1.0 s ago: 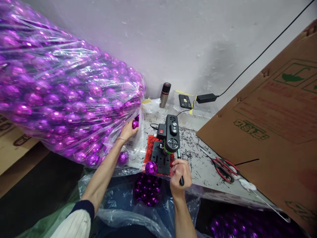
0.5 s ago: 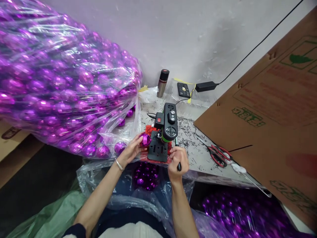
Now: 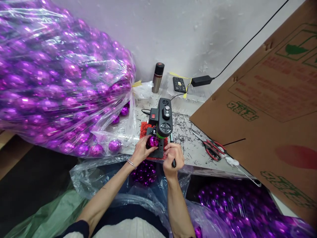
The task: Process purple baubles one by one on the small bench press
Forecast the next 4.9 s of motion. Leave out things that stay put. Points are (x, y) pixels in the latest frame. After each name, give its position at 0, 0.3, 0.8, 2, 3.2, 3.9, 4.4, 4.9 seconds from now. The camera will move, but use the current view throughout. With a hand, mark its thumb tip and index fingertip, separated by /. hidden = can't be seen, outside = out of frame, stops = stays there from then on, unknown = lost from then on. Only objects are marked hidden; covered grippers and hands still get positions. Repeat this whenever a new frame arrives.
black press lever handle: (173, 161) (173, 162) (171, 162) (180, 156) (178, 157) (179, 157) (178, 159) (176, 161)
purple bauble: (124, 110) (124, 110) (124, 110) (124, 110) (129, 122) (150, 141) (155, 144) (156, 143)
left hand: (156, 146)/(152, 136) (159, 147)/(155, 136) (159, 147)/(155, 137) (157, 151)/(155, 141) (127, 114)/(130, 119) (154, 146)/(149, 135) (157, 149)/(155, 137) (158, 148)/(155, 137)
right hand: (172, 150)/(164, 157) (171, 150)/(164, 156) (170, 154)/(162, 157) (177, 144)/(168, 153) (175, 144)/(167, 154) (175, 143)/(167, 150) (174, 145)/(166, 151) (173, 148)/(165, 154)

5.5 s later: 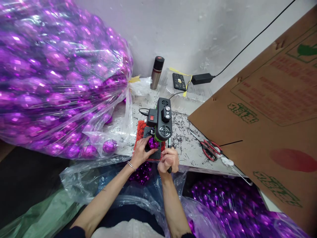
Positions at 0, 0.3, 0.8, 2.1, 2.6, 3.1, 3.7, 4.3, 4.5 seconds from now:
black press lever handle: (169, 166) (169, 166) (178, 165) (179, 163) (177, 166) (170, 166) (169, 166) (172, 166) (179, 163)
purple bauble: (153, 143) (153, 143) (152, 155) hidden hidden hidden hidden hidden hidden
purple bauble: hidden hidden hidden (141, 137) (153, 143) (154, 143) (154, 143) (154, 143) (150, 152)
left hand: (156, 148)/(152, 137) (155, 148)/(152, 137) (154, 162)/(152, 145) (143, 137)/(142, 130) (154, 147)/(151, 137) (155, 148)/(152, 137) (156, 148)/(153, 137) (156, 148)/(153, 137) (152, 159)/(151, 147)
right hand: (169, 159)/(160, 160) (167, 159)/(160, 160) (175, 151)/(166, 159) (177, 148)/(167, 157) (175, 151)/(165, 159) (170, 157)/(161, 160) (169, 158)/(160, 160) (173, 155)/(163, 160) (175, 150)/(166, 157)

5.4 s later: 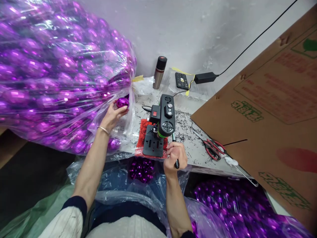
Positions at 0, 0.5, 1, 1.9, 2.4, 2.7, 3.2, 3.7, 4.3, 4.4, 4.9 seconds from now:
black press lever handle: (176, 162) (183, 158) (183, 158) (181, 160) (182, 160) (181, 160) (181, 160) (173, 162) stops
purple bauble: (121, 103) (143, 133) (149, 138) (145, 139) (151, 141) (154, 141) stops
left hand: (127, 107)/(121, 101) (141, 129)/(142, 128) (152, 143)/(147, 133) (147, 142)/(142, 134) (153, 145)/(147, 135) (156, 146)/(154, 136) stops
right hand: (175, 149)/(166, 156) (181, 143)/(170, 153) (181, 142)/(171, 152) (179, 144)/(169, 153) (179, 144)/(169, 153) (178, 145)/(169, 153) (178, 145)/(169, 153) (174, 152)/(164, 156) (172, 154)/(163, 158) stops

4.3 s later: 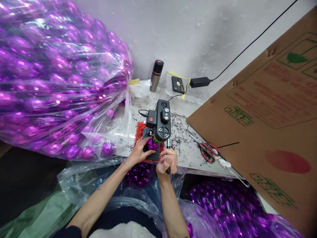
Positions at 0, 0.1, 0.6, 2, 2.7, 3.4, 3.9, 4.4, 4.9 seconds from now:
black press lever handle: (168, 167) (168, 167) (167, 167) (175, 157) stops
large clear bag of purple baubles: (60, 81) (60, 81) (60, 81) outside outside outside (71, 72) stops
purple bauble: hidden hidden hidden hidden hidden hidden hidden (134, 152) (137, 160)
left hand: (154, 150)/(153, 138) (154, 151)/(153, 138) (154, 151)/(152, 138) (46, 142)/(25, 141) (69, 123)/(54, 124) (67, 137)/(64, 127) (115, 126)/(117, 116) (132, 151)/(134, 149) (138, 161)/(138, 150)
right hand: (168, 158)/(159, 161) (168, 159)/(159, 161) (168, 160)/(159, 162) (102, 134)/(114, 124) (102, 130)/(100, 120) (97, 152)/(90, 140) (110, 167)/(102, 159) (143, 166)/(140, 156) (142, 167)/(143, 157)

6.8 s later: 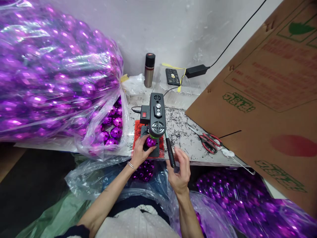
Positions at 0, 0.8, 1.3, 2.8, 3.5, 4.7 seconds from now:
black press lever handle: (170, 153) (167, 163) (166, 163) (168, 163) (173, 159) (166, 163)
purple bauble: hidden hidden hidden hidden (146, 140) (152, 142)
left hand: (156, 146)/(150, 136) (157, 147)/(151, 137) (156, 147)/(151, 136) (124, 134)/(123, 125) (150, 144)/(144, 134) (155, 146)/(152, 135)
right hand: (167, 161)/(171, 150) (163, 155)/(157, 156) (165, 155)/(158, 157) (167, 148)/(160, 156) (170, 143)/(162, 153) (166, 152)/(158, 156)

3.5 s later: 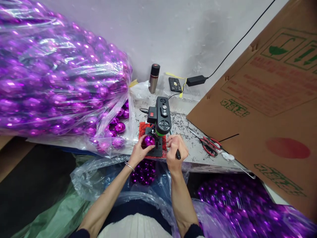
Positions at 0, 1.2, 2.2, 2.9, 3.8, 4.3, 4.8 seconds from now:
black press lever handle: (177, 153) (171, 159) (174, 157) (173, 156) (177, 156) (175, 159) (170, 160)
purple bauble: (149, 141) (155, 143) (155, 142) hidden hidden hidden hidden
purple bauble: (120, 128) (120, 128) (120, 128) (125, 124) (153, 141) stops
left hand: (153, 145)/(148, 135) (158, 147)/(155, 137) (159, 148)/(155, 136) (129, 127)/(128, 119) (155, 146)/(151, 137) stops
right hand: (174, 139)/(167, 148) (170, 148)/(162, 153) (173, 146)/(164, 151) (172, 144)/(164, 153) (174, 141)/(165, 149) (172, 145)/(163, 151) (170, 151)/(161, 153)

